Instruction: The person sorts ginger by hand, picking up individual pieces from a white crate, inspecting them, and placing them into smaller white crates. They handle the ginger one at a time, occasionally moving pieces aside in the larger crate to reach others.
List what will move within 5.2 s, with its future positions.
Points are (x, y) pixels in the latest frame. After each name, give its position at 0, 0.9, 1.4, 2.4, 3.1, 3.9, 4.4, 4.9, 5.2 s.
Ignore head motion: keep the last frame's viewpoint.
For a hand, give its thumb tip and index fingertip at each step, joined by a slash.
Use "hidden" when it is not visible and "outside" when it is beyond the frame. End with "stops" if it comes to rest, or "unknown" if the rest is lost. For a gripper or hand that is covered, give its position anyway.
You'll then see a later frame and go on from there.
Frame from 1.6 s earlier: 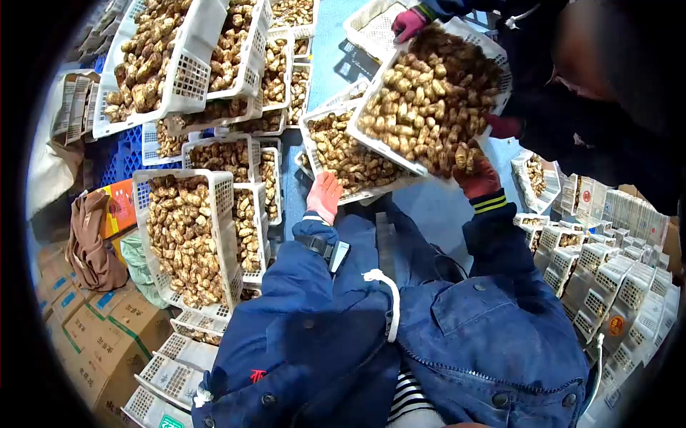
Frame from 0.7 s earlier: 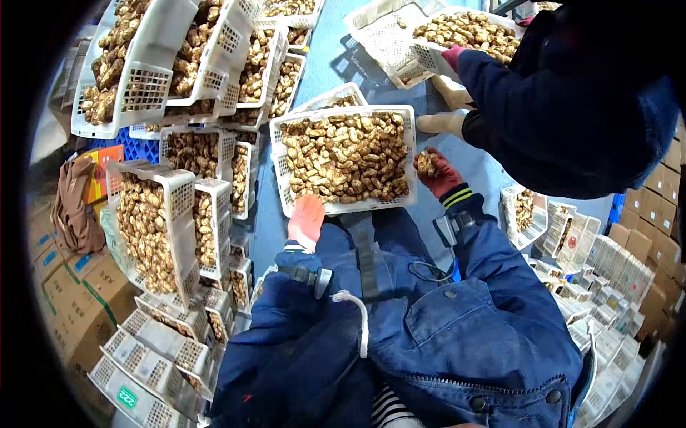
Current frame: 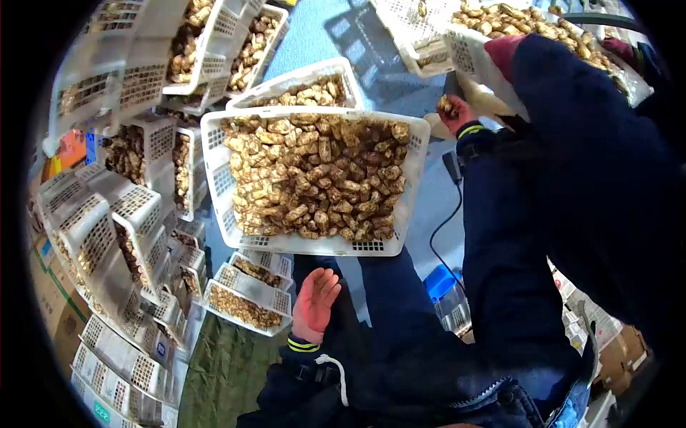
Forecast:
dark knobbly ginger piece: (447, 106) (388, 160) hidden hidden hidden hidden hidden hidden hidden
rounded brown ginger piece: hidden hidden hidden hidden hidden hidden hidden (251, 180) (240, 204)
left hand: (305, 279)/(320, 268) (293, 265)/(306, 252) (244, 281)/(263, 268) (253, 286)/(274, 273) (257, 277)/(276, 270) (243, 281)/(260, 271) (241, 283)/(260, 271) (234, 279)/(252, 268) (233, 279)/(250, 269)
right hand: (451, 93)/(450, 93) (385, 166)/(390, 145) (277, 183)/(300, 156) (314, 184)/(345, 167) (368, 165)/(394, 149) (292, 184)/(296, 173) (304, 195)/(308, 176) (253, 186)/(256, 164) (248, 203)/(243, 185)

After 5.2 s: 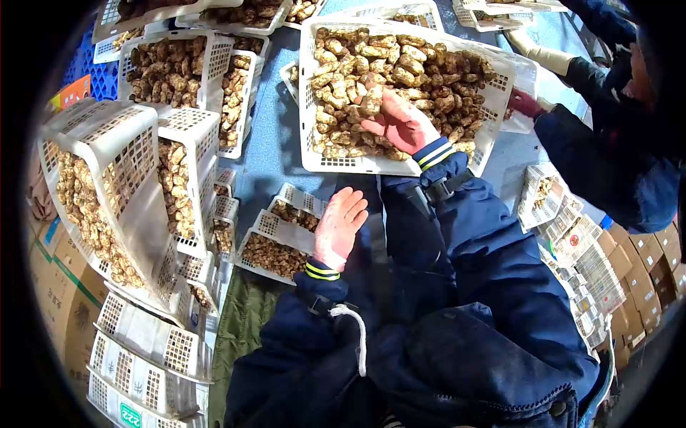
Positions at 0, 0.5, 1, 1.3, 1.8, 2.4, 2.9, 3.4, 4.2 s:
rounded brown ginger piece: (371, 102) (376, 107) (386, 102) (400, 93) (409, 83) (465, 36) (465, 31) (468, 27) (390, 92)
left hand: (332, 199)/(349, 187) (334, 198)/(352, 188) (336, 200)/(352, 189) (340, 198)/(356, 188) (343, 197)/(359, 186) (341, 192)/(357, 181) (344, 190)/(360, 179) (344, 191)/(359, 180) (347, 189)/(346, 169)
right hand: (391, 98)/(371, 84) (390, 98)/(369, 100) (401, 96)/(393, 98) (417, 90)/(405, 90) (424, 76)/(407, 82) (472, 41)/(468, 43) (482, 34)/(473, 29) (474, 38)/(470, 35) (411, 89)/(407, 101)

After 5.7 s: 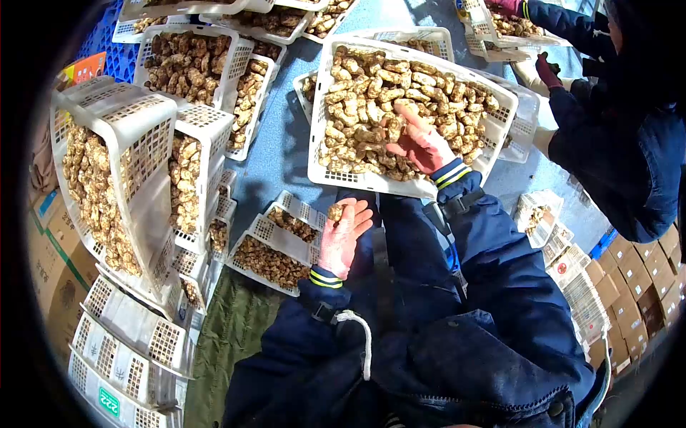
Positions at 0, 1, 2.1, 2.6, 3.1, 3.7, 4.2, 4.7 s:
rounded brown ginger piece: (336, 213) (338, 191) (501, 36) (486, 21) (487, 6) outside (597, 126) outside
short plump ginger piece: (394, 128) (355, 185) (511, 39) (497, 20) (497, 3) outside (610, 119) hidden
left hand: (347, 207)/(353, 199) (353, 197)/(336, 169) (388, 189)/(392, 180) (384, 196)/(389, 183) (392, 190)/(394, 184) (393, 190)/(396, 181) (437, 204)/(433, 174) (317, 273)/(330, 256)
right hand: (414, 128)/(396, 107) (351, 205)/(340, 155) (502, 39)/(515, 23) (493, 17)/(503, 9) (492, 4)/outside outside (621, 141)/(612, 95) unknown

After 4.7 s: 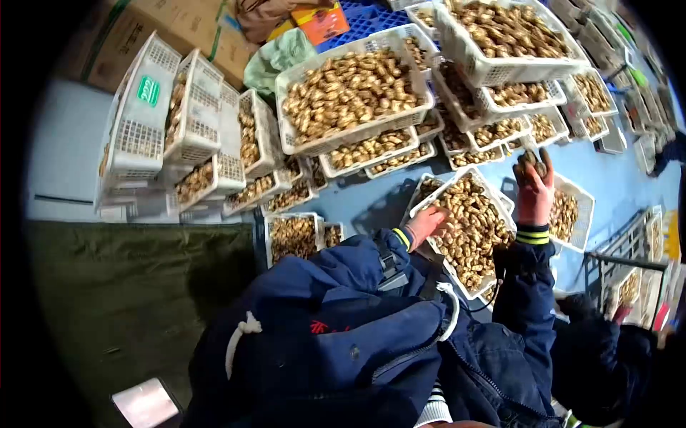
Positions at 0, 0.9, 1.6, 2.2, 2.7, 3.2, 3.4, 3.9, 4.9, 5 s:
rounded brown ginger piece: (521, 171) (182, 188) hidden hidden hidden hidden hidden hidden hidden hidden
short plump ginger piece: (533, 162) (185, 179) hidden hidden hidden hidden hidden hidden hidden hidden
left hand: (444, 209)/(449, 210) (280, 229)/(288, 225) (408, 220)/(414, 221) (440, 217)/(441, 214) (423, 225)/(419, 220) (455, 225)/(455, 228) (446, 226)/(447, 232) (446, 231)/(451, 235) stops
right hand: (529, 168)/(539, 149) (192, 185)/(177, 171) (431, 223)/(429, 216) (511, 248)/(509, 243) (506, 257)/(512, 260) (465, 217)/(480, 214) (467, 226)/(474, 218) (489, 248)/(495, 244) (472, 235)/(478, 230) (475, 242)/(479, 237)

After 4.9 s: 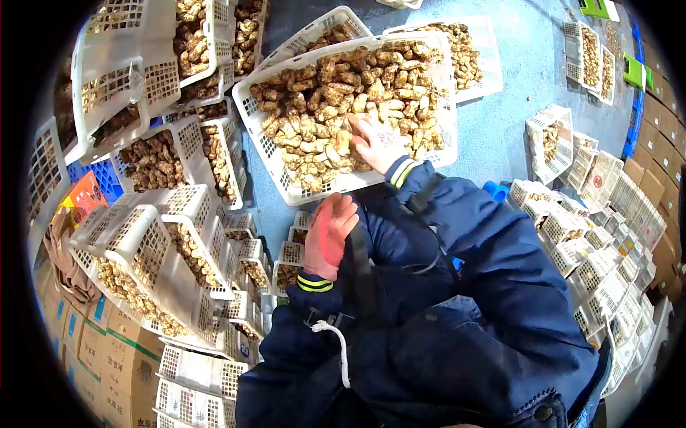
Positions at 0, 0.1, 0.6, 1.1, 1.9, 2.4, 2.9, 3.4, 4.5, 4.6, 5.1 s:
small tapered ginger piece: hidden hidden hidden hidden hidden hidden (344, 153) (318, 211) (341, 202) (341, 201) (330, 209)
left hand: (324, 207)/(338, 195) (328, 209)/(340, 193) (329, 201)/(342, 191) (326, 204)/(339, 191) (321, 212)/(335, 197) (319, 218)/(331, 203) (319, 218)/(331, 203) (321, 218)/(324, 203) (348, 203)/(353, 187) (347, 200)/(355, 191) (343, 202)/(348, 192)
right hand: (355, 136)/(352, 119) (371, 137)/(365, 122) (363, 138)/(359, 119) (404, 109)/(404, 102) (370, 107)/(377, 92) (381, 110)/(381, 94) (355, 160)/(343, 129) (396, 114)/(408, 95) (387, 167)/(383, 147) (422, 110)/(419, 104) (425, 112)/(432, 111)

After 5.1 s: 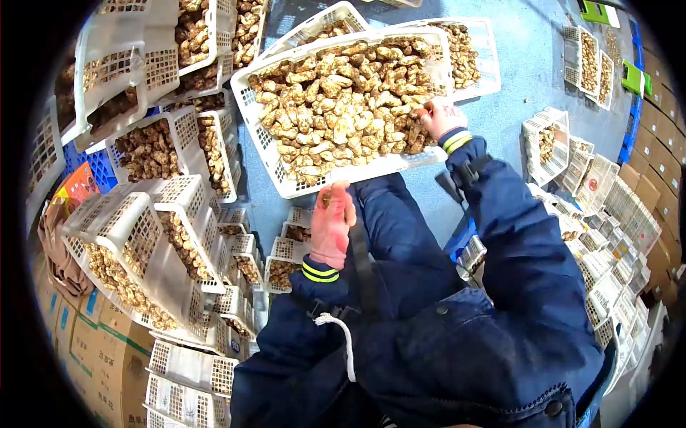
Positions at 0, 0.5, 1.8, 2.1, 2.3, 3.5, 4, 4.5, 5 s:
pale mottled ginger piece: (349, 206) (347, 203) (335, 201) (337, 206) (337, 205) (344, 201) (348, 204) (347, 207) (336, 202)
small pale ginger piece: hidden hidden (413, 108) (389, 99) hidden hidden hidden hidden hidden
thick oblong ginger piece: hidden hidden hidden hidden hidden (370, 114) (336, 181) (331, 184) (326, 182)
slender pale ginger piece: hidden hidden hidden hidden hidden hidden hidden (412, 95) (354, 183)
left hand: (338, 192)/(344, 183) (337, 184)/(342, 176) (293, 193)/(323, 175) (306, 193)/(326, 187) (307, 190)/(328, 187) (320, 189)/(335, 183) (330, 191)/(338, 174) (333, 190)/(335, 168) (303, 185)/(320, 167)
right hand: (422, 107)/(429, 107) (421, 106)/(421, 99) (429, 108)/(423, 91) (395, 98)/(400, 80) (402, 51)/(424, 33) (380, 114)/(363, 98) (383, 107)/(383, 90) (429, 91)/(408, 78) (364, 198)/(352, 161)

